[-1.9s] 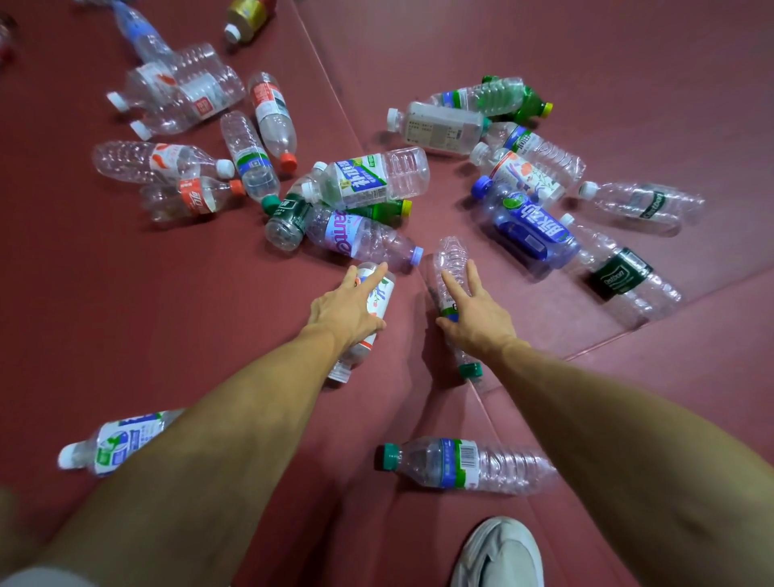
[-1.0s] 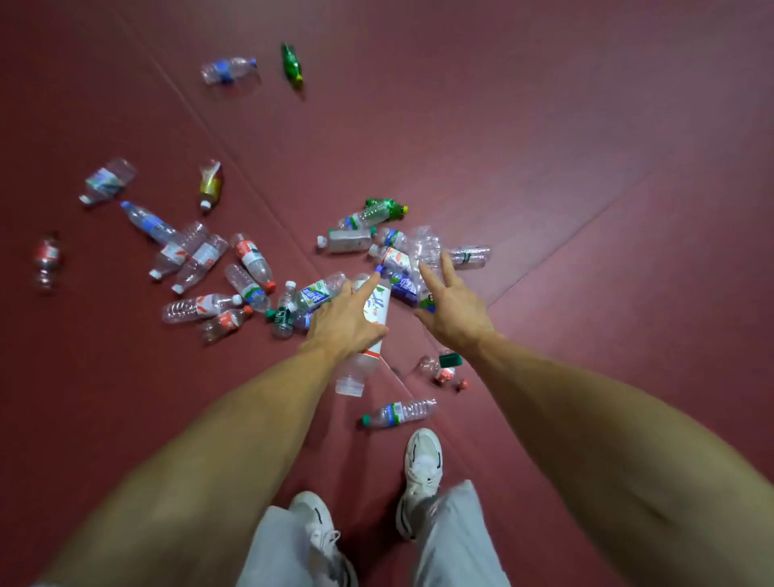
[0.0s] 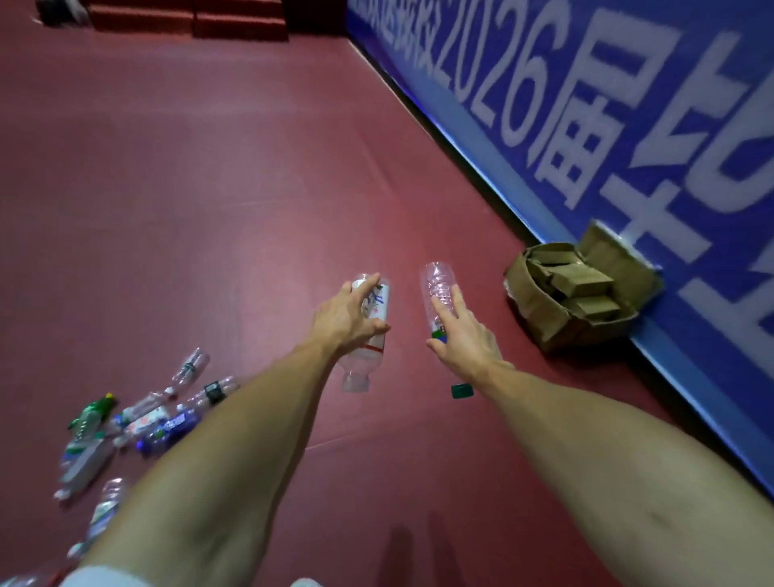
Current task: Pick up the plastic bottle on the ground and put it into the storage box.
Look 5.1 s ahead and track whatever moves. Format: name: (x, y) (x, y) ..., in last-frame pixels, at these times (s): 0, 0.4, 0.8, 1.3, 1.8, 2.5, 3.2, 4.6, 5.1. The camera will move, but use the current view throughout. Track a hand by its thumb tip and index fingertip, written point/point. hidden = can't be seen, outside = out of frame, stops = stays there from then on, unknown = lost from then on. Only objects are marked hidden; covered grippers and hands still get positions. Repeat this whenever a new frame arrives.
clear bottle with white label and red stripe: (365, 330) (614, 439) outside outside outside outside outside hidden hidden
clear ribbed bottle with green cap: (446, 328) (758, 487) outside outside outside outside outside hidden hidden
left hand: (388, 325)/(377, 273) (651, 443)/(648, 379) outside outside outside outside outside outside (549, 582)/(489, 532)
right hand: (428, 337)/(435, 292) (707, 477)/(728, 425) outside outside outside outside outside outside (580, 492)/(531, 432)

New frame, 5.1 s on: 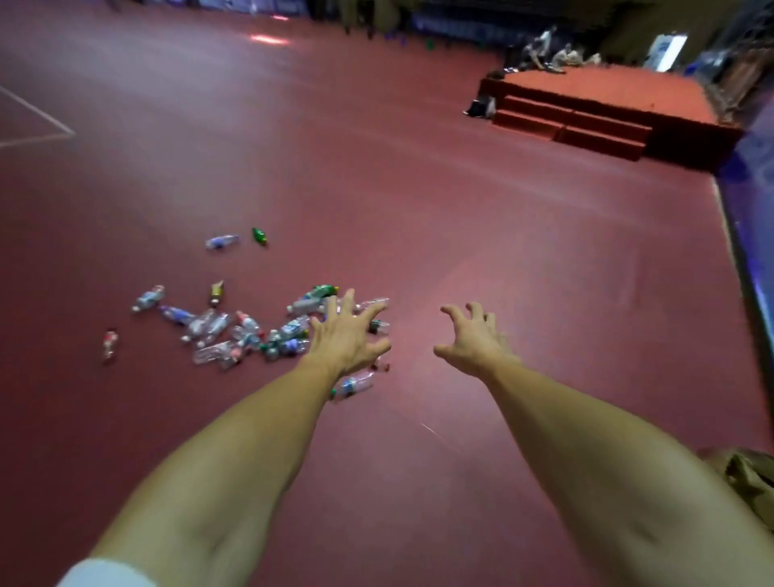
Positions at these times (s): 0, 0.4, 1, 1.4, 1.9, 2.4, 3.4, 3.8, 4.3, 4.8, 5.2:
left hand: (383, 341)/(382, 303) (267, 283)/(254, 255) (166, 247)/(146, 227) (118, 227)/(105, 208) (119, 198)/(114, 185) (147, 199)/(148, 189) (226, 328)/(226, 316) (230, 347)/(230, 335) (232, 347)/(231, 336) (233, 349)/(232, 338) (227, 348)/(225, 340)
right hand: (438, 348)/(444, 310) (311, 283)/(311, 253) (198, 245)/(191, 224) (154, 220)/(154, 200) (154, 199)/(156, 184) (166, 209)/(176, 197) (231, 329)/(243, 316) (239, 338)/(251, 324) (240, 347)/(251, 332) (246, 345)/(250, 333) (238, 344)/(244, 330)

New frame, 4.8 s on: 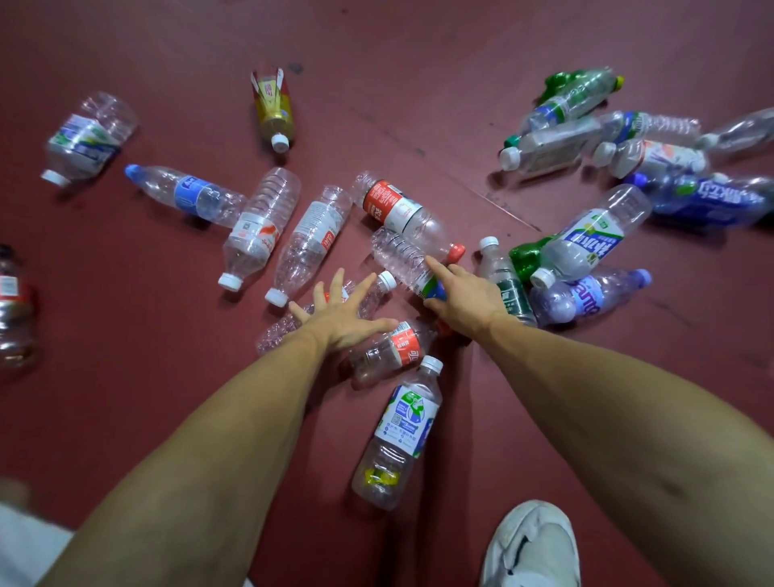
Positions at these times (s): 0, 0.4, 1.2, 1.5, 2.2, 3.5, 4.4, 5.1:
white-capped bottle with white and orange label: (327, 313) (323, 327) (320, 345) (321, 348) (329, 80) hidden hidden hidden
clear ribbed bottle with green cap: (417, 271) (414, 274) (420, 289) (427, 288) (574, 53) hidden hidden hidden
left hand: (401, 322)/(375, 273) (382, 323)/(359, 284) (341, 345)/(345, 286) (334, 353)/(349, 287) (402, 44)/outside unknown
right hand: (425, 297)/(427, 253) (403, 297)/(408, 244) (398, 310)/(395, 251) (420, 313)/(399, 254) (542, 55)/outside unknown

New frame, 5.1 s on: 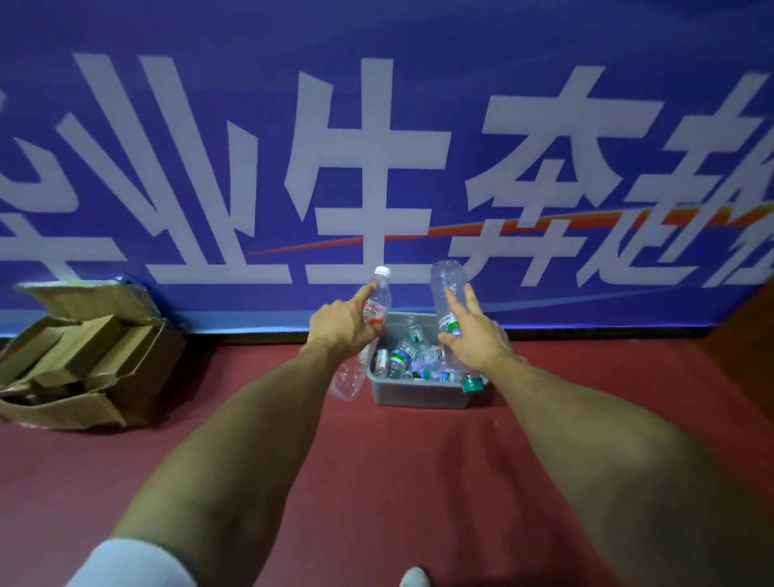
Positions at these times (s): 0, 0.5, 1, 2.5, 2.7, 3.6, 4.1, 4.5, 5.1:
white-capped bottle with white and orange label: (365, 333) (394, 267) (407, 240) hidden hidden hidden hidden hidden hidden
clear ribbed bottle with green cap: (456, 324) (452, 261) (451, 242) hidden hidden hidden hidden hidden hidden
left hand: (386, 321)/(371, 277) (412, 257)/(401, 228) (421, 233)/(412, 209) (317, 263)/(298, 248) (227, 296)/(202, 283) outside unknown
right hand: (443, 334)/(450, 285) (441, 266)/(449, 233) (440, 248)/(447, 221) (346, 261)/(336, 242) (263, 287)/(247, 266) outside unknown

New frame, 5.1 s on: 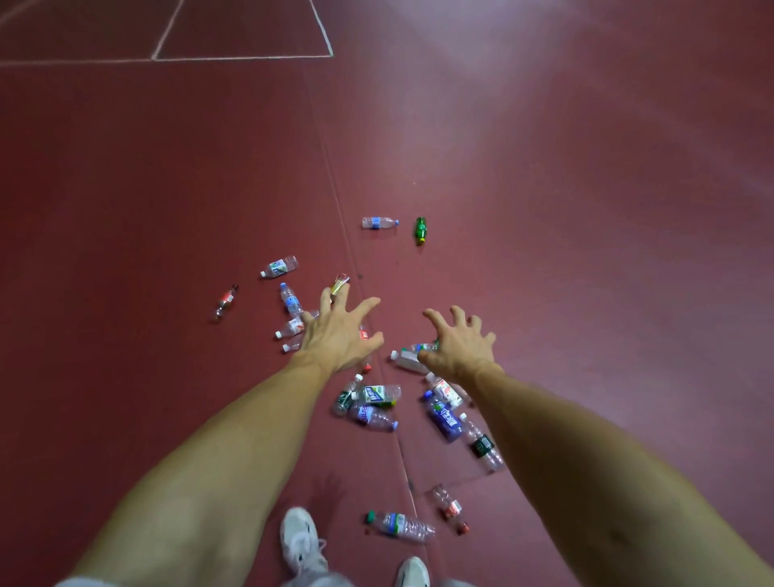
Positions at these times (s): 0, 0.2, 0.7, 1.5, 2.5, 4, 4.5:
small cola bottle with red label: (314, 374) (314, 374) (314, 374) (314, 374) (314, 374) (314, 374) (334, 370)
left hand: (380, 333)/(375, 297) (358, 302)/(357, 272) (352, 261)/(359, 236) (359, 346)/(360, 328) (361, 401)/(357, 379) (336, 385)/(331, 366) (343, 377)/(341, 362)
right hand: (419, 353)/(426, 310) (397, 325)/(405, 284) (381, 283)/(395, 255) (378, 359)/(384, 338) (371, 384)/(385, 363) (361, 374)/(362, 353) (371, 374)/(370, 356)

